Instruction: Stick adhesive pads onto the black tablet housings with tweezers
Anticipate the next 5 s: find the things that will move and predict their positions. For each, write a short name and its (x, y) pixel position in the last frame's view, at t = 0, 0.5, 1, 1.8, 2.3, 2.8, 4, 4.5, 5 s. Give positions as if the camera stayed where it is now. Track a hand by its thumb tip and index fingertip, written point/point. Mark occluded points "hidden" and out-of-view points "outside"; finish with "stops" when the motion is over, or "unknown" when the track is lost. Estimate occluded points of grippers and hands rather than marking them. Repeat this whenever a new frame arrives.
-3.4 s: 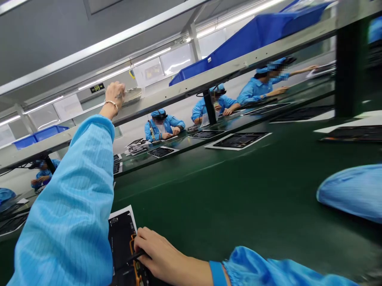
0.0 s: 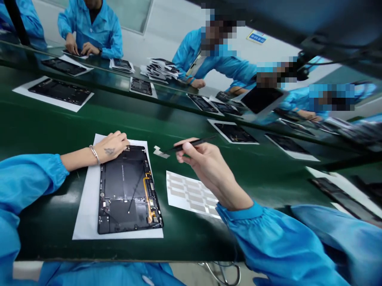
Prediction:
black tweezers: (185, 145) (152, 149) (150, 149) (149, 149) (150, 149) (150, 149) (148, 156) (146, 159) (146, 161)
black tablet housing on white paper: (128, 189) (120, 216) stops
small grey adhesive pad: (161, 153) (141, 167) (139, 167) (138, 167) (139, 168) (139, 168) (138, 165) (135, 166) (135, 167)
left hand: (125, 146)/(126, 147) (127, 164)/(126, 165) (125, 166)/(126, 168) stops
right hand: (181, 144)/(175, 147) (147, 145)/(148, 155) (143, 147)/(147, 157) (142, 147)/(146, 157) (142, 147)/(146, 157) (142, 147)/(146, 157) (139, 155)/(139, 160) (137, 160)/(135, 164) (138, 160)/(137, 165)

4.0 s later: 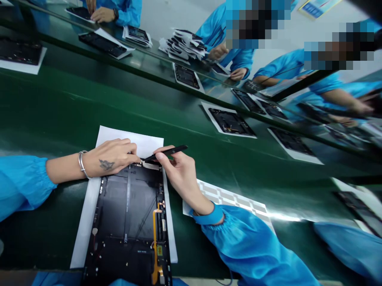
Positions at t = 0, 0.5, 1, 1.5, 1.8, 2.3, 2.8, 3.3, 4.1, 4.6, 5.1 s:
black tweezers: (166, 153) (163, 158) (163, 159) (181, 156) (184, 156) (174, 153) (157, 159) (144, 163) (168, 168) (159, 174) (149, 159)
left hand: (131, 161)/(137, 164) (132, 160)/(136, 163) (132, 160)/(135, 163) (134, 164)/(140, 165) (134, 163)/(144, 165) (132, 162)/(146, 166) (128, 159)/(140, 168) (127, 160)/(139, 168) (129, 161)/(139, 168) (129, 160)/(138, 167) (132, 157)/(135, 163)
right hand: (156, 152)/(153, 157) (152, 158)/(147, 161) (154, 159)/(150, 163) (173, 153)/(169, 158) (175, 153)/(172, 158) (167, 153)/(162, 156) (169, 158)/(163, 159) (150, 164)/(145, 168) (167, 179)/(152, 173) (158, 172)/(148, 173) (146, 160)/(145, 165)

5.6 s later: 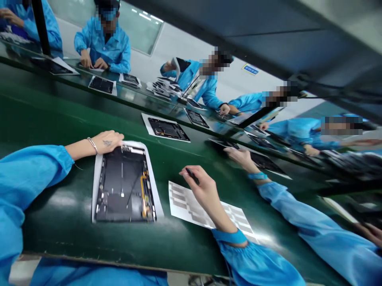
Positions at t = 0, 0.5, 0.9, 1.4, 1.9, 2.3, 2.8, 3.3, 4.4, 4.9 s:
black tweezers: (192, 175) (189, 167) (192, 169) (206, 168) (228, 161) (217, 164) (228, 168) (204, 192) (197, 188) (211, 189)
white sheet of adhesive pads: (206, 211) (206, 211) (206, 211) (206, 211) (206, 211) (206, 211) (206, 211) (206, 211) (200, 206) (197, 206)
black tablet housing on white paper: (124, 183) (83, 99) (66, 89) stops
black tablet housing on white paper: (168, 129) (168, 129) (167, 116) (159, 113) (148, 116) (140, 119) (136, 188) (124, 214) stops
left hand: (119, 142)/(117, 140) (62, 92)/(55, 81) (134, 110)/(129, 107) (135, 103)/(130, 99) unknown
right hand: (183, 173)/(180, 176) (185, 166)/(180, 169) (193, 167)/(186, 169) (206, 165)/(198, 160) (218, 157)/(204, 157) (209, 160)/(199, 159) (219, 160)/(208, 161) (202, 190)/(192, 189) (191, 188)/(189, 193) (203, 185)/(200, 190)

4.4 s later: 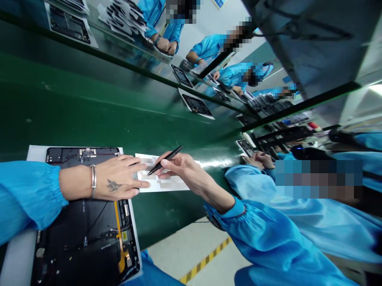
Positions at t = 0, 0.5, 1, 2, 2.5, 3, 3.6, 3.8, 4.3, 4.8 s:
black tweezers: (165, 160) (179, 160) (124, 135) (120, 136) (121, 135) (121, 135) (120, 141) (119, 142) (119, 147) (131, 141)
black tablet housing on white paper: (87, 218) (87, 218) (90, 226) (92, 227) (93, 227) (93, 228) (92, 226) stops
small grey adhesive pad: hidden (151, 170) (109, 156) stops
left hand: (139, 190)/(150, 188) (138, 193)/(149, 188) (89, 158)/(93, 158) (93, 158)/(95, 161) (94, 159)/(98, 160) (92, 158)/(97, 160) (89, 159)/(96, 160) (89, 159)/(95, 161) (88, 159)/(94, 161) (86, 158)/(95, 159)
right hand: (159, 162)/(157, 165) (172, 158)/(168, 161) (116, 132)/(119, 142) (111, 135)/(117, 145) (110, 135)/(119, 147) (109, 135)/(119, 146) (108, 142)/(109, 148) (105, 145)/(106, 150) (105, 149)/(103, 153) (116, 144)/(115, 150)

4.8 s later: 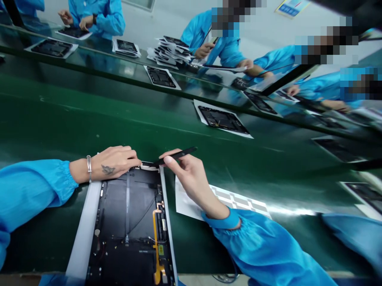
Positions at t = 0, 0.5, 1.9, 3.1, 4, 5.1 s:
black tweezers: (176, 156) (178, 159) (150, 167) (155, 166) (199, 165) (173, 183)
black tablet housing on white paper: (131, 224) (127, 222) (136, 224) (136, 221) (102, 94) (48, 78)
black tablet housing on white paper: (223, 119) (223, 119) (223, 119) (223, 119) (223, 119) (203, 90)
left hand: (131, 164)/(138, 167) (133, 166)/(141, 168) (125, 166)/(139, 170) (127, 161)/(129, 157) (67, 75)/(70, 79) (152, 88)/(148, 83)
right hand: (161, 157)/(158, 162) (167, 158)/(165, 163) (158, 168)/(158, 173) (150, 167)/(148, 171) (194, 164)/(186, 166) (187, 187)/(177, 188)

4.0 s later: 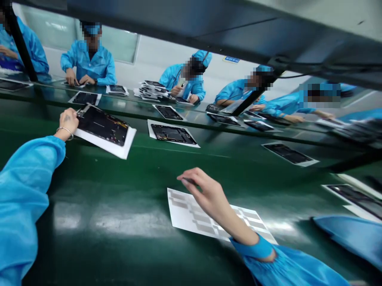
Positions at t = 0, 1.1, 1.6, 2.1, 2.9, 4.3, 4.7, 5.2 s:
black tweezers: (188, 180) (170, 200) (178, 187) (190, 178) (226, 190) (200, 190) (220, 181) (159, 167)
white sheet of adhesive pads: (218, 219) (218, 219) (218, 219) (218, 219) (218, 219) (219, 223) (208, 223) (186, 220)
black tablet housing on white paper: (103, 126) (59, 116) stops
black tablet housing on white paper: (173, 133) (179, 121) (169, 122) (164, 121) (130, 233) (132, 242) (132, 242) (131, 246)
small grey adhesive pad: hidden hidden hidden hidden hidden (182, 204) (190, 191) (147, 185)
left hand: (76, 115)/(78, 118) (144, 120)/(140, 116) (141, 121)/(136, 118) (141, 111)/(136, 112) outside (178, 224)/(188, 221) (173, 213)/(181, 205) (134, 183)/(136, 186)
right hand: (184, 181)/(178, 183) (183, 203)/(174, 205) (184, 191)/(175, 193) (185, 176)/(176, 175) (214, 188)/(203, 186) (189, 190)/(192, 198) (209, 178)/(204, 184) (149, 165)/(152, 175)

